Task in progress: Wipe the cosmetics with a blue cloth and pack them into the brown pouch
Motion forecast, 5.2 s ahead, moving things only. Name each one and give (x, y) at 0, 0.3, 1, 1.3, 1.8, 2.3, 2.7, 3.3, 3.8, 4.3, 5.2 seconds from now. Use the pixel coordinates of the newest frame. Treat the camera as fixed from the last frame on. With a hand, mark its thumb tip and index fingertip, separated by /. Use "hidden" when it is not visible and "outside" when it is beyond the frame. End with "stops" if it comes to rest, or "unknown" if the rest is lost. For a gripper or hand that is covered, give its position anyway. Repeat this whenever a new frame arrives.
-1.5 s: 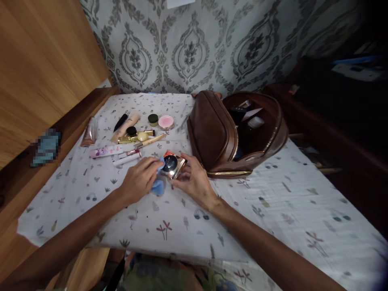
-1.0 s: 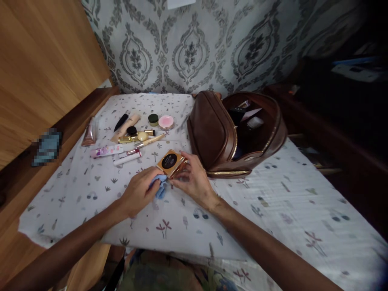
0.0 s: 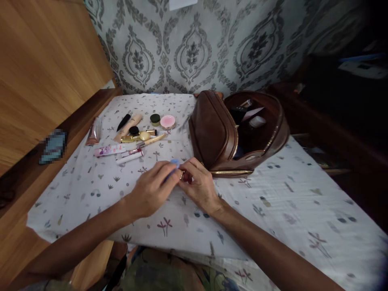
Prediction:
gold square compact: (183, 174) (178, 171) (166, 167) (170, 166) (166, 160) (171, 171) (176, 155) (176, 162) (181, 163) (209, 164) (279, 105)
blue cloth: (173, 166) (177, 171) (153, 170) (154, 169) (175, 177) (160, 174) (156, 177) (160, 174) (161, 173) (169, 184) (236, 174)
left hand: (172, 178)/(182, 173) (173, 177)/(184, 168) (155, 159)/(159, 151) (153, 156)/(156, 149) (169, 182)/(186, 170) (156, 168)/(167, 153) (163, 161)/(167, 159) (157, 170)/(166, 157) (164, 167)/(170, 145) (184, 166)/(187, 145) (220, 167)/(245, 151)
right hand: (178, 173)/(178, 176) (180, 174)/(181, 175) (174, 175)/(173, 168) (175, 172)/(175, 166) (177, 172)/(178, 172) (179, 165)/(176, 162) (187, 158)/(188, 153) (181, 163)/(174, 151) (186, 169)/(188, 146) (223, 176)/(224, 142) (288, 114)/(282, 89)

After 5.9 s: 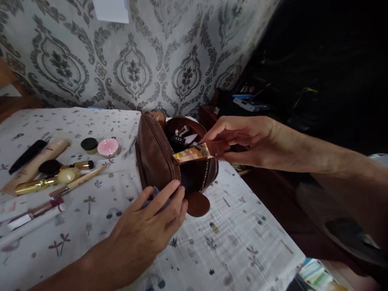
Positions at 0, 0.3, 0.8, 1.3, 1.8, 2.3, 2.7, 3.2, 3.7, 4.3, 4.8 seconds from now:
gold square compact: (192, 154) (195, 158) (199, 165) (191, 161) (189, 169) hidden hidden hidden hidden hidden hidden
blue cloth: (155, 196) (153, 197) (155, 196) (156, 199) (155, 197) (151, 199) (145, 203) (152, 199) (151, 198) (158, 197) (158, 197)
brown leather pouch: (175, 160) (176, 161) (171, 163) (167, 161) stops

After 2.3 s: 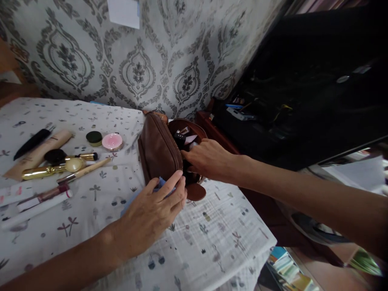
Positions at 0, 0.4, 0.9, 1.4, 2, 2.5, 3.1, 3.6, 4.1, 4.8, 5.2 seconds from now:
blue cloth: (158, 187) (152, 191) (158, 187) (157, 187) (163, 186) (163, 186) (162, 185) (164, 186) (167, 196) (147, 204) (170, 202)
brown leather pouch: (171, 154) (171, 155) (170, 155) (170, 155) (172, 154) (172, 154) (171, 154) (180, 153) (190, 157) (192, 159) (192, 159)
left hand: (174, 203)/(184, 190) (173, 204)/(184, 192) (173, 204)/(183, 192) (172, 205)/(183, 193) (168, 203)/(184, 191) (169, 203)/(183, 191) (167, 205)/(184, 192) (171, 204)/(187, 189) (173, 204)/(186, 194) (141, 200)/(152, 189) (165, 198)/(180, 181)
right hand: (190, 166)/(186, 157) (191, 169)/(183, 159) (196, 177)/(181, 157) (196, 177)/(186, 156) (193, 172)/(184, 158) (192, 169)/(187, 170) (195, 163)/(202, 170) (193, 212)/(200, 227) unknown

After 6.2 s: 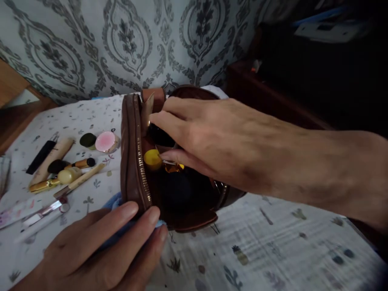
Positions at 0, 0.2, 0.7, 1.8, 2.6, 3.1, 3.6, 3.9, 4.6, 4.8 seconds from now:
blue cloth: (119, 215) (119, 217) (121, 224) (122, 221) (118, 249) (114, 278) (116, 257) (130, 245) (119, 259) (98, 254)
brown leather pouch: (179, 164) (179, 164) (180, 164) (175, 158) (174, 161) (173, 164) (174, 161) (180, 162) (170, 165) (170, 165)
foundation bottle with black cap: (166, 144) (164, 143) (177, 119) (161, 196) (169, 204) (171, 200) stops
right hand: (165, 149)/(159, 134) (167, 140)/(151, 132) (177, 108)/(168, 96) (159, 193)/(153, 195) (174, 217)/(163, 221) (183, 225)/(153, 211) (217, 221)/(180, 207) (212, 240)/(206, 261) (185, 247)/(163, 208) (179, 251)/(161, 207)

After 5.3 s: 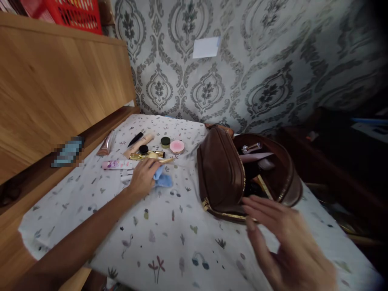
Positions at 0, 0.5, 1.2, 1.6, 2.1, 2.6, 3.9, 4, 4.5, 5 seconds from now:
blue cloth: (162, 178) (157, 178) (147, 172) (145, 170) (150, 162) (175, 203) (161, 195) (158, 192) stops
white tube with black cap: hidden hidden hidden hidden (156, 137) (183, 180) (173, 199) (171, 197) (173, 194) (171, 198)
beige makeup sponge: (152, 156) (164, 159) (164, 176) stops
left hand: (150, 175)/(162, 166) (150, 176)/(163, 172) (149, 161)/(153, 156) (150, 161)/(154, 158) (159, 140)/(157, 147) (185, 187)/(179, 195) (173, 181)/(167, 183) (169, 176)/(161, 184) (165, 172)/(160, 184) (166, 173)/(161, 181)
right hand: (244, 219)/(235, 209) (178, 203)/(170, 203) (178, 208)/(172, 208) (177, 209)/(174, 214) (180, 206)/(174, 206) (182, 204)/(177, 199) (176, 214)/(169, 210) (176, 216)/(169, 205) (183, 205)/(182, 206) (180, 213)/(174, 211)

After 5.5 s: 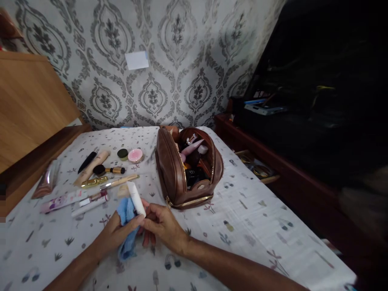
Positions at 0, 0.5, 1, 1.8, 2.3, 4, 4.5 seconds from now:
blue cloth: (127, 226) (124, 228) (116, 220) (112, 215) (111, 209) (104, 216) (106, 215)
white tube with black cap: (136, 200) (145, 198) (143, 208) (132, 209) (137, 202) (136, 201) (133, 203)
left hand: (142, 213)/(142, 209) (139, 209)/(133, 221) (128, 192)/(131, 206) (124, 185)/(122, 195) (116, 183)/(119, 190) (112, 192)/(122, 192) (115, 191)/(120, 194)
right hand: (137, 219)/(141, 220) (140, 212)/(140, 209) (140, 210)/(139, 206) (141, 215)/(134, 209) (143, 204)/(145, 210) (135, 211)/(149, 195) unknown

